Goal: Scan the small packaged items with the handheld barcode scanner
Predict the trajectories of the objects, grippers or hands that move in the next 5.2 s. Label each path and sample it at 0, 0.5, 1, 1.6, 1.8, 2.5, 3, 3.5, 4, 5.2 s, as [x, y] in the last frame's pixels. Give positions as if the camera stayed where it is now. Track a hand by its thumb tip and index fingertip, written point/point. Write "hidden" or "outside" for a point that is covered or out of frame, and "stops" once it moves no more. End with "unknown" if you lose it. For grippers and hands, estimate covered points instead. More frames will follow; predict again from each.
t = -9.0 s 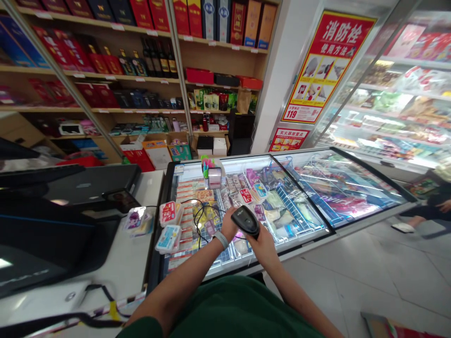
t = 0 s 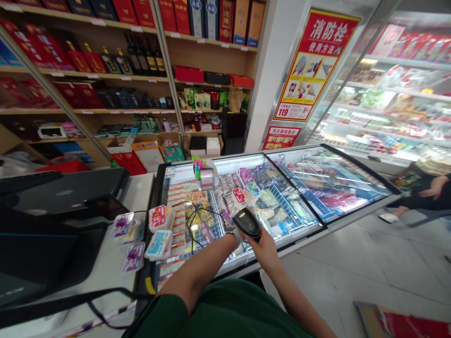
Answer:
black handheld barcode scanner: [247, 223] [249, 223] [247, 222] [234, 228] [236, 228] [241, 227] [238, 225] [232, 225] [234, 224] [259, 218]
small clear box with blue label: hidden hidden [231, 220] [211, 210] [212, 213] [218, 213] [215, 212] [160, 228] [135, 257] hidden
right hand: [248, 234]/[250, 224] [250, 233]/[252, 224] [249, 234]/[250, 225] [239, 241]/[240, 235] [242, 242]/[241, 234] [250, 239]/[248, 233] [247, 237]/[245, 230] [240, 237]/[239, 230] [241, 235]/[240, 229] [263, 231]/[264, 223]

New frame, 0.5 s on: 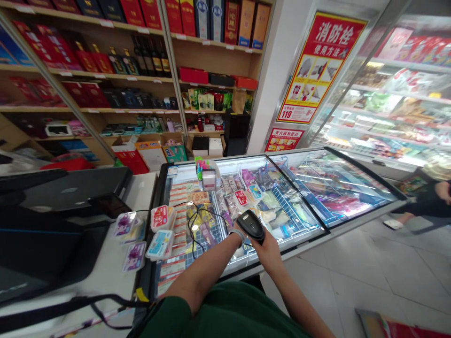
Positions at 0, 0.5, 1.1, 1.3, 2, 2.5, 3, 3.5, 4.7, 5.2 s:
black handheld barcode scanner: [251, 225] [249, 225] [236, 230] [238, 230] [243, 230] [239, 228] [234, 227] [235, 226] [261, 221] [256, 223]
small clear box with blue label: hidden [233, 222] [213, 212] [214, 215] [220, 215] [217, 214] [163, 228] [136, 256] hidden hidden
right hand: [252, 236]/[254, 227] [251, 237]/[252, 228] [241, 244]/[241, 238] [243, 245]/[243, 237] [251, 243]/[250, 236] [249, 240]/[247, 232] [242, 240]/[241, 232] [242, 238]/[241, 232] [265, 235]/[266, 226] [259, 238]/[261, 231]

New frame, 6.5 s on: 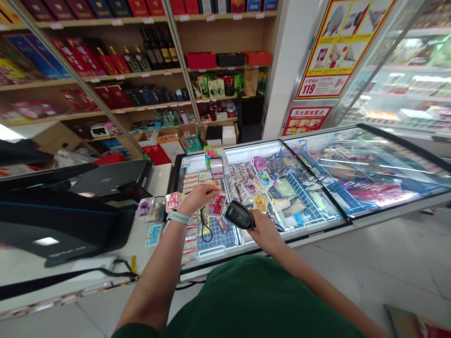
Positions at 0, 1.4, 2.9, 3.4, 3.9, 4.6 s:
black handheld barcode scanner: [240, 216] [235, 220] [252, 211] [255, 211] [251, 211] [248, 209]
small clear box with red label: [218, 204] [149, 237] [157, 233] stops
small clear box with yellow label: [260, 203] [260, 203] [260, 203] hidden hidden [219, 194]
left hand: [219, 192]/[221, 192] [145, 239]/[147, 240] [260, 214]/[262, 206] [263, 208]/[263, 203] unknown
right hand: [251, 226]/[246, 217] [246, 228]/[241, 220] [258, 221]/[258, 214] [261, 221]/[260, 215] [258, 221]/[258, 215] [253, 219]/[253, 213]

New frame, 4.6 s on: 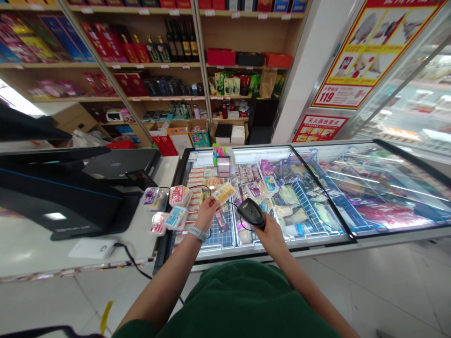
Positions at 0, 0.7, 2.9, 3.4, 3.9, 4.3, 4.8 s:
small clear box with yellow label: [223, 193] [223, 193] [176, 192] stops
small clear box with blue label: [264, 207] [264, 207] hidden hidden [220, 192] stops
right hand: [256, 224]/[256, 218] [256, 225]/[256, 217] [264, 227]/[265, 220] [264, 224]/[264, 218] [256, 222]/[256, 216] [251, 224]/[251, 217] [251, 224]/[251, 219]

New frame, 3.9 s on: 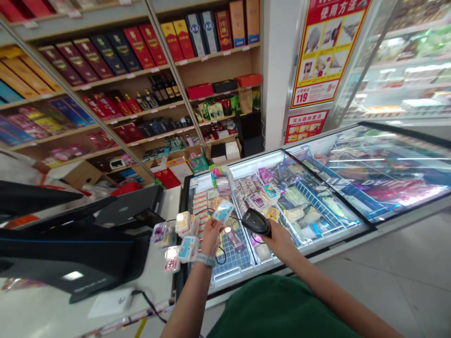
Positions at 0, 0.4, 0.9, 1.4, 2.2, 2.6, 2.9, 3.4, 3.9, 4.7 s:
black handheld barcode scanner: [256, 223] [251, 224] [250, 225] [250, 227] [248, 229] [249, 229] [253, 226] [268, 221] [266, 222] [268, 219]
small clear box with blue label: [223, 211] [220, 210] [220, 210] [218, 211] [183, 246] stops
left hand: [222, 220]/[219, 219] [220, 220]/[215, 219] [219, 221]/[214, 220] [216, 222]/[212, 223] [177, 259]/[178, 254] [179, 259]/[182, 250] [219, 228]/[217, 219] [259, 204]/[259, 196] [261, 204]/[259, 198] [256, 203]/[252, 200]
right hand: [263, 233]/[262, 227] [259, 236]/[258, 229] [259, 237]/[258, 231] [258, 238]/[257, 232] [256, 240]/[255, 234] [258, 239]/[257, 234] [261, 237]/[259, 230] [274, 232]/[273, 225] stops

